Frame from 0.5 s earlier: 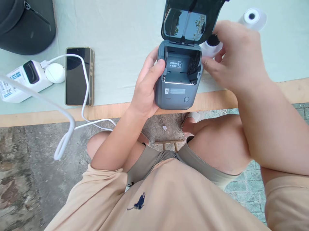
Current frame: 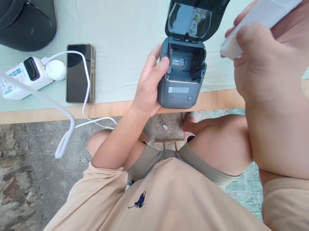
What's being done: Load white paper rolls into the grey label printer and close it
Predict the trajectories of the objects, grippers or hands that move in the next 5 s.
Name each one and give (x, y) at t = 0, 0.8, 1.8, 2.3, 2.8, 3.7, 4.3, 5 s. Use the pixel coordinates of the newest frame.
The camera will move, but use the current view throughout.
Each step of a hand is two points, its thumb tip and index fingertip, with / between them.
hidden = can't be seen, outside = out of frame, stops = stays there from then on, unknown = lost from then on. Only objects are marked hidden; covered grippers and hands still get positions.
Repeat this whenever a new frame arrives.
white paper roll with wide black core: (258, 22) (204, 67) (199, 51) (184, 65) (178, 67) (185, 72) (180, 88) (182, 93)
left hand: (167, 58)/(176, 44) (166, 56)/(177, 45) (168, 59)/(178, 46) (161, 64)/(184, 38) (161, 53)/(174, 41) (180, 78)/(179, 41) (180, 76)/(173, 44) (165, 59)/(175, 38)
right hand: (251, 24)/outside (199, 87)/(190, 51) (201, 69)/(202, 42) (195, 67)/(189, 59) (195, 78)/(187, 72) unknown

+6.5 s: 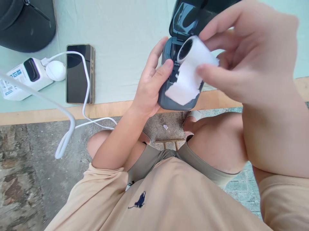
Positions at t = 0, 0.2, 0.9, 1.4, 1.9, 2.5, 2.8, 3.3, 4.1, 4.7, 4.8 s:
white paper roll with wide black core: (196, 56) (266, 15) (213, 51) stops
white paper roll with narrow core: (232, 35) (232, 35) (232, 35) (250, 21) (229, 24) (180, 60) (185, 62) (182, 73) (186, 75) stops
left hand: (168, 59)/(176, 37) (164, 55)/(175, 39) (162, 54)/(172, 38) (162, 55)/(170, 38) (165, 57)/(177, 40) (159, 65)/(164, 35) (171, 58)/(171, 32) (178, 71)/(170, 31) (186, 79)/(171, 34) (185, 88)/(170, 40) (184, 85)/(169, 40)
right hand: (204, 66)/(202, 38) outside (237, 43)/outside (232, 37)/(253, 1) (235, 43)/outside (193, 68)/(190, 65) (196, 67)/(194, 49) (195, 90)/(189, 88) (186, 94)/(193, 66) (224, 44)/(223, 5) (210, 66)/(210, 38)

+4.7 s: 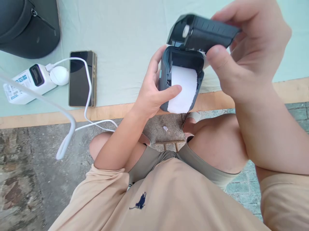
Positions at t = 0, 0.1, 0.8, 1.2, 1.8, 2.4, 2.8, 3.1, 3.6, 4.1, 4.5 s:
white paper roll with wide black core: (208, 56) (208, 56) (208, 56) (208, 56) (208, 56) (208, 56) (208, 56) (208, 56) (208, 56) (204, 55) (256, 18)
white paper roll with narrow core: (183, 80) (183, 81) (182, 101) (181, 103) (181, 99) (181, 74) (183, 77) (209, 37) (264, 18) (244, 32) (244, 32)
left hand: (182, 91)/(168, 47) (181, 89)/(167, 47) (164, 74)/(164, 40) (174, 88)/(167, 37) (160, 64)/(168, 43) (169, 73)/(167, 44) (172, 79)/(169, 43) (165, 74)/(162, 43) (164, 70)/(163, 44) (162, 66)/(165, 40) (163, 65)/(165, 45)
right hand: (216, 52)/(214, 18) (204, 72)/(204, 46) (198, 86)/(193, 66) (194, 87)/(192, 53) (192, 89)/(192, 55) (231, 40)/(214, 37) (184, 82)/(181, 61) (215, 50)/(201, 22) (241, 33)/(255, 9) (196, 69)/(193, 48) (250, 27)/outside

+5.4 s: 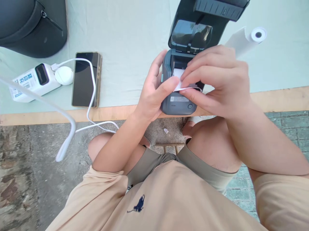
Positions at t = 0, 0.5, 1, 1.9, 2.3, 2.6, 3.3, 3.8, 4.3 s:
grey label printer: (181, 82) (182, 81) (185, 82) (187, 81) (185, 81) (184, 77) (183, 78) (182, 80) (180, 78)
white paper roll with wide black core: (180, 78) (185, 81) (187, 81) (189, 100) (184, 100) (183, 97) (186, 74) (186, 76) (264, 34)
left hand: (178, 77)/(174, 50) (184, 88)/(173, 52) (187, 94)/(174, 48) (186, 95)/(177, 50) (174, 72)/(182, 56) (160, 63)/(185, 63) (175, 75)/(181, 66) (176, 75)/(180, 66) (166, 66)/(175, 57)
right hand: (186, 93)/(185, 89) (186, 101)/(190, 74) (221, 62)/(214, 37) (205, 88)/(199, 69) (201, 86)/(195, 53) (201, 84)/(197, 44) (241, 37)/(247, 48) (190, 82)/(183, 60) (277, 9)/(235, 8)

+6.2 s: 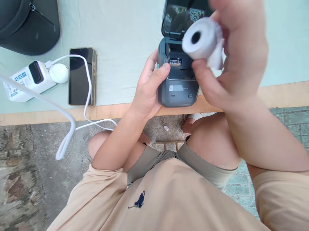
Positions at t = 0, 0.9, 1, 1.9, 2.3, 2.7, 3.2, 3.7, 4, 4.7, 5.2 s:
grey label printer: (179, 73) (179, 73) (180, 73) (181, 75) (181, 75) (183, 74) (184, 75) (184, 74) (183, 73) (185, 77) (182, 79)
white paper roll with narrow core: (203, 40) (188, 62) (184, 64) (186, 75) (186, 77) (186, 95) (185, 99) (186, 98) (183, 97) (189, 73) (192, 67)
left hand: (168, 63)/(173, 49) (170, 65)/(176, 47) (170, 65)/(176, 49) (185, 79)/(172, 43) (183, 88)/(174, 46) (188, 90)/(176, 46) (183, 73)/(182, 52) (169, 60)/(180, 54) (159, 57)/(178, 50) (173, 65)/(181, 57) (172, 67)/(178, 51)
right hand: (205, 61)/(208, 18) (193, 69)/(189, 60) (193, 68)/(189, 63) (207, 66)/outside (227, 43)/(227, 13) (206, 76)/(205, 70) (197, 82)/(204, 58) (202, 75)/(204, 60) (194, 89)/(196, 61) (199, 62)/(197, 56) (195, 69)/(198, 46)

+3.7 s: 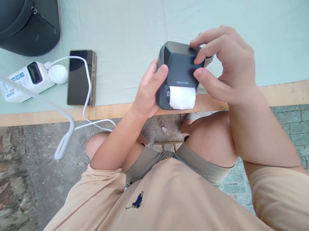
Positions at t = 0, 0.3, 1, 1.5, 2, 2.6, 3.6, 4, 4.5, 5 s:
white paper roll with wide black core: (209, 60) (209, 60) (209, 60) (209, 60) (209, 60) (209, 60) (206, 49) (185, 62) (179, 76) (182, 77)
white paper roll with narrow core: (182, 98) (179, 96) (184, 74) (187, 69) (263, 29) (233, 42) (233, 42) (233, 42) (233, 42) hidden
left hand: (166, 63)/(176, 57) (157, 60)/(174, 54) (170, 67)/(177, 60) (169, 69)/(174, 55) (169, 66)/(177, 55) (161, 61)/(172, 55) (167, 64)/(175, 53) (167, 66)/(175, 55) (168, 68)/(172, 53) (180, 80)/(175, 55)
right hand: (196, 77)/(197, 63) (189, 89)/(190, 64) (193, 64)/(191, 60) (190, 71)/(192, 51) (281, 11)/outside (210, 69)/(215, 31) (196, 72)/(219, 11) (190, 68)/(190, 62) (179, 91)/(181, 83) (222, 42)/outside

